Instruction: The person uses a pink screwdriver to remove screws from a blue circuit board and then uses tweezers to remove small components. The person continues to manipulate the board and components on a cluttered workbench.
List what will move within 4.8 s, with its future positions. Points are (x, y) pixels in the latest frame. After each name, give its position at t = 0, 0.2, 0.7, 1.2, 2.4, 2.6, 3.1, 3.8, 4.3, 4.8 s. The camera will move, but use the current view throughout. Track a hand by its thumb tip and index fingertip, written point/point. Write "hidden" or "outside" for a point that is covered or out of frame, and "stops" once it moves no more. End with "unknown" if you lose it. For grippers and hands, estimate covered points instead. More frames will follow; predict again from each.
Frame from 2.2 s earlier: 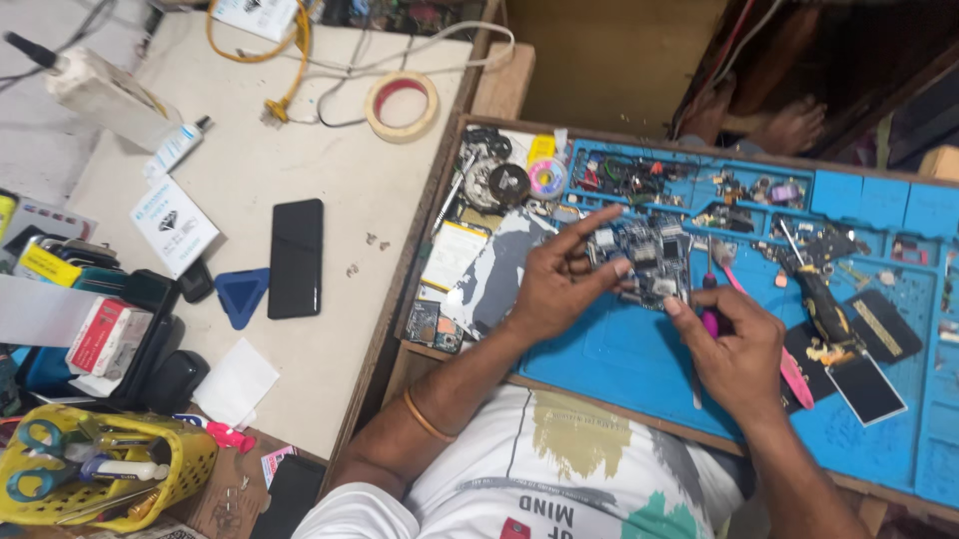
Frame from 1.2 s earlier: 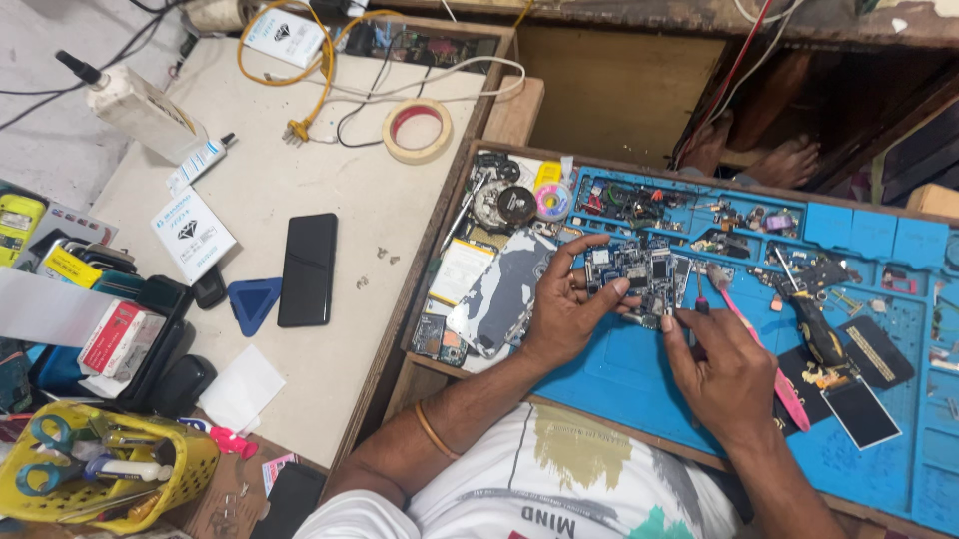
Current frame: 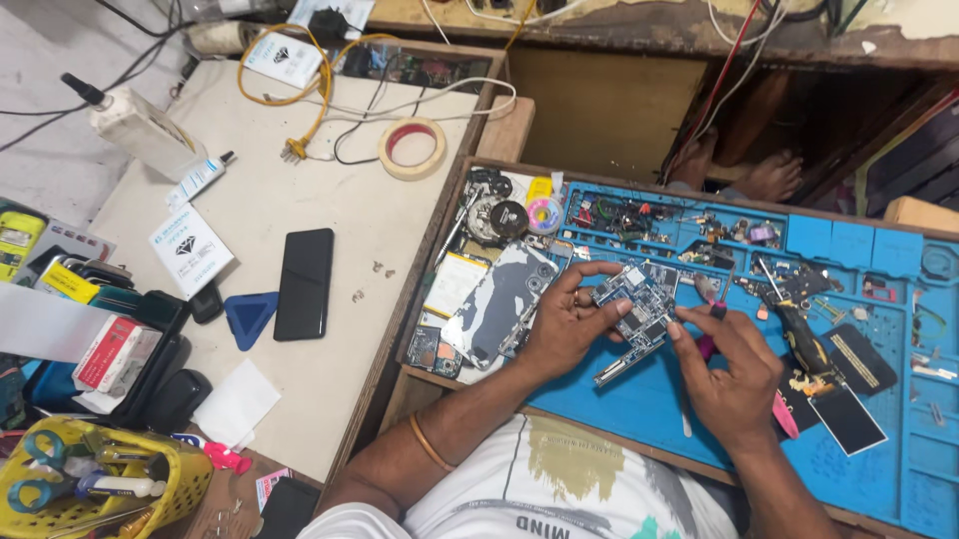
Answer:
pink and black screwdriver: (710, 335) (710, 339) (710, 340) (716, 338) (713, 338) (714, 338) (713, 343) (722, 341) stops
left hand: (624, 306)/(620, 270) (623, 305)/(621, 269) (624, 304)/(619, 269) (634, 320)/(629, 262) (637, 321)/(645, 304) (638, 326)/(646, 303) (647, 345)/(649, 303) (653, 332)/(653, 300) stops

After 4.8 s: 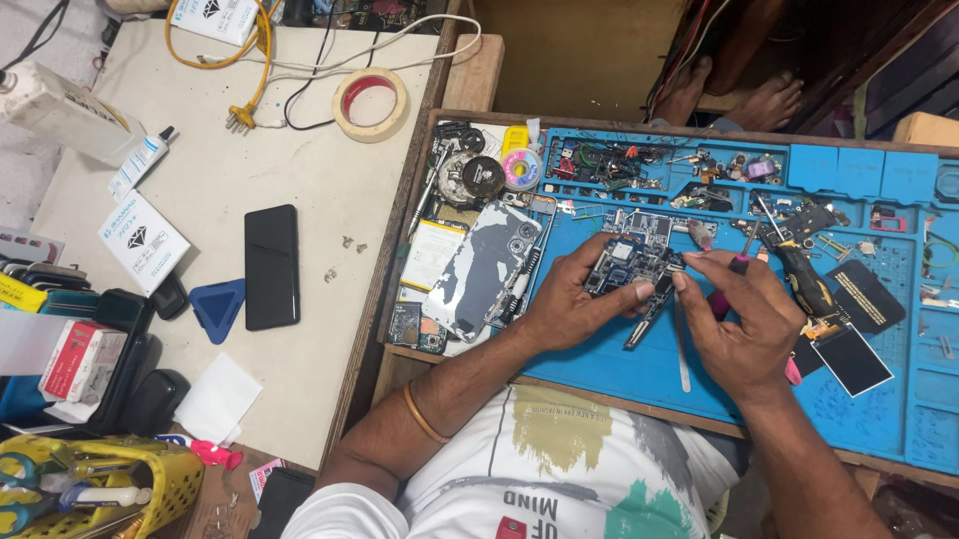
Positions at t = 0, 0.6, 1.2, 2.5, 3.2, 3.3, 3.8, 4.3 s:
blue circuit board with metal barrel: (631, 271) (624, 259) (578, 206) (580, 208) (581, 208) (574, 203) (571, 204) (566, 199)
pink and black screwdriver: (722, 296) (710, 295) (714, 333) (704, 328) (699, 329) (700, 330) (701, 335) (712, 331)
left hand: (645, 292)/(646, 252) (634, 276)/(636, 244) (583, 216)/(577, 187) (608, 232)/(589, 199) (607, 231)/(592, 201) (600, 227)/(586, 201) (591, 222)/(580, 199) (588, 221)/(579, 198)
right hand: (680, 277)/(696, 255) (673, 280)/(681, 253) (727, 318)/(682, 293) (662, 301)/(663, 272) (659, 302)/(663, 275) (660, 305)/(662, 278) (661, 307)/(659, 289) (669, 302)/(665, 287)

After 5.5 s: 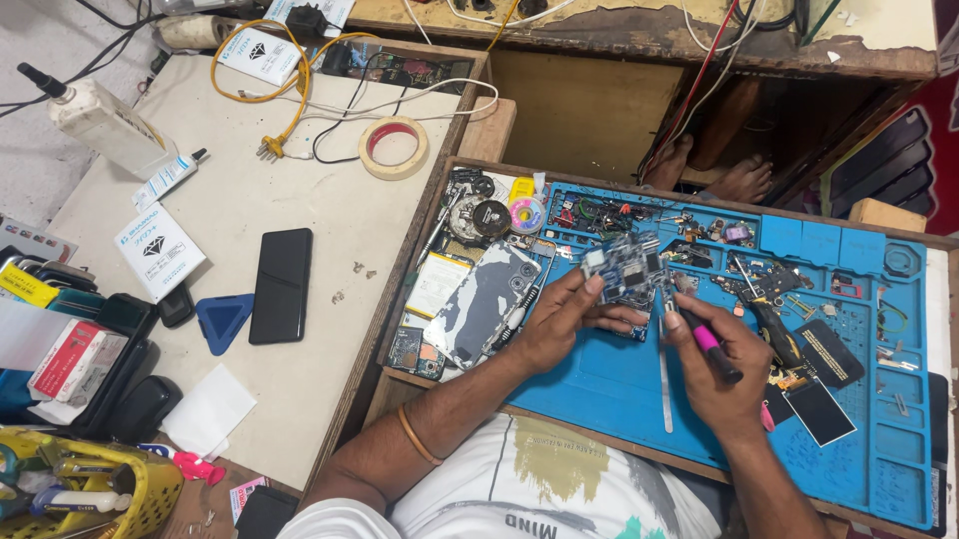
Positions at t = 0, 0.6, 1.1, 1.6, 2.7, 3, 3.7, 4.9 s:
blue circuit board with metal barrel: (626, 269) (635, 268) (639, 270) (649, 278) (646, 279) (638, 283) (642, 290) (637, 277)
pink and black screwdriver: (704, 337) (710, 335) (723, 342) (733, 340) (728, 341) (724, 342) (741, 339) (720, 338)
left hand: (590, 281)/(623, 272) (586, 270)/(609, 272) (587, 273)/(608, 274) (597, 279)/(614, 284) (595, 271)/(607, 264) (621, 290)/(614, 239) (635, 329)/(624, 255) (626, 312)/(612, 240)
right hand: (670, 319)/(679, 295) (674, 319)/(686, 296) (682, 318)/(686, 298) (683, 319)/(686, 307) (679, 321)/(674, 313) (675, 322)/(670, 314) (692, 314)/(679, 318) (668, 324)/(673, 312)

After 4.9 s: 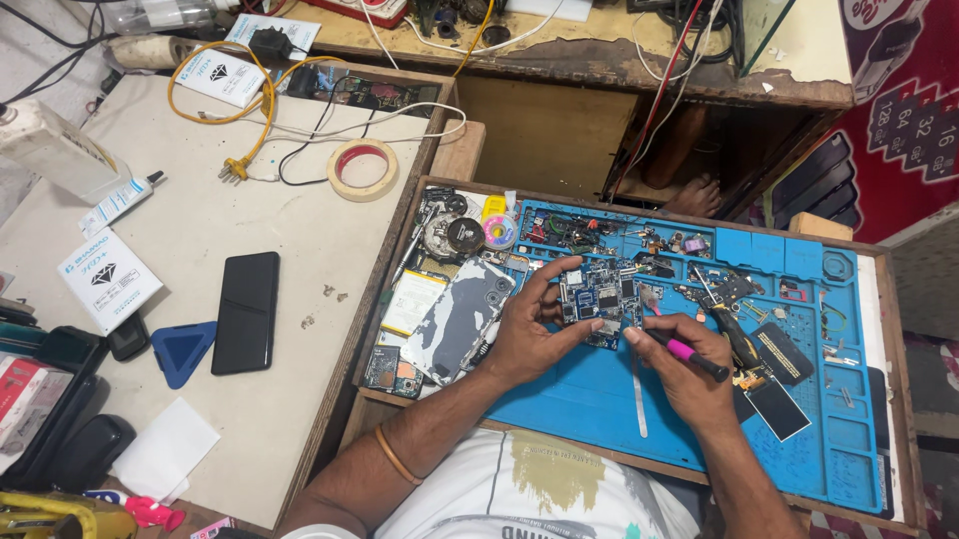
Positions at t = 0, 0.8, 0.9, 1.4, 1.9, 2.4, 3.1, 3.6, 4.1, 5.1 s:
left hand: (593, 327)/(578, 258) (594, 326)/(576, 252) (595, 326)/(577, 249) (556, 284)/(569, 250) (562, 286)/(574, 280) (557, 281)/(567, 281) (555, 277)/(566, 280) (554, 278)/(564, 276) (557, 279)/(567, 273) (548, 276)/(556, 266)

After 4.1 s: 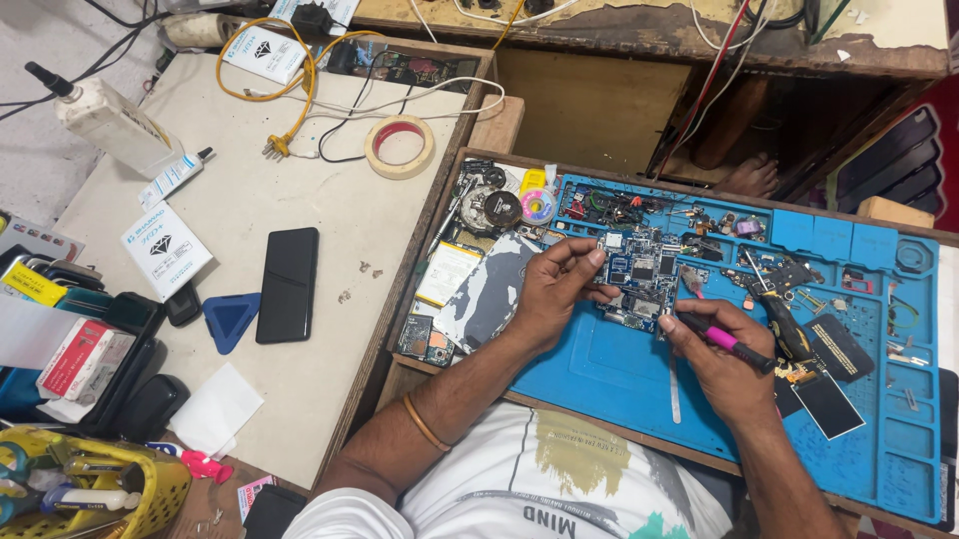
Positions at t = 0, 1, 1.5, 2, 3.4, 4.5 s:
blue circuit board with metal barrel: (640, 264) (634, 259) (639, 256) (641, 282) (648, 293) (658, 286)
left hand: (596, 255)/(607, 250) (587, 252)/(596, 242) (590, 255)/(608, 238) (598, 264)/(612, 252) (605, 273)/(621, 275) (628, 292)/(626, 241)
right hand: (667, 325)/(674, 308) (662, 327)/(674, 304) (672, 319)/(678, 302) (671, 322)/(672, 316) (674, 323)/(673, 316) (689, 313)/(689, 305)

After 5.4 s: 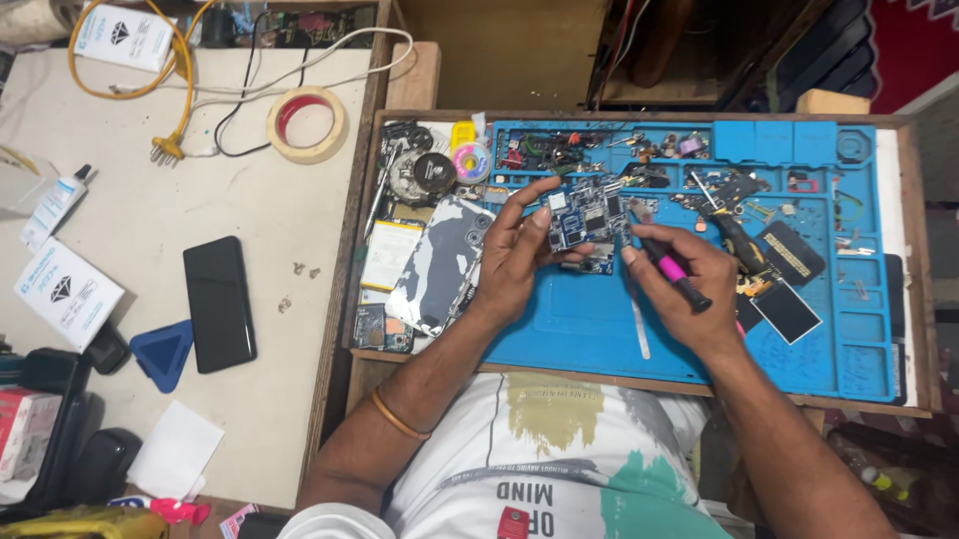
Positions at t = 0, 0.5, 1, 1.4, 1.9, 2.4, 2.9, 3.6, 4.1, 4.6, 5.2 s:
blue circuit board with metal barrel: (587, 213) (585, 211) (576, 212) (576, 214) (573, 217) (591, 239) (592, 242) (574, 210) (583, 210) (581, 215) (554, 240)
pink and black screwdriver: (671, 268) (676, 271) (663, 274) (651, 280) (676, 280) (674, 279) (666, 280) (657, 276) (665, 272) (659, 279) (631, 317)
left hand: (541, 214)/(555, 181) (534, 213)/(550, 178) (537, 218)/(542, 175) (535, 218)/(542, 181) (528, 213)/(540, 182) (549, 234)/(567, 199) (554, 237)/(575, 205) (524, 213)/(546, 191) (529, 215)/(557, 205) (529, 219)/(545, 191) (516, 217)/(545, 190)
right hand: (631, 253)/(639, 227) (640, 254)/(639, 231) (623, 258)/(632, 229) (617, 260)/(623, 232) (639, 249)/(635, 234) (634, 247)/(644, 221) (622, 253)/(629, 237) (604, 263)/(624, 239) (622, 252)/(631, 232) (617, 257)/(628, 240) (599, 286)/(605, 270)

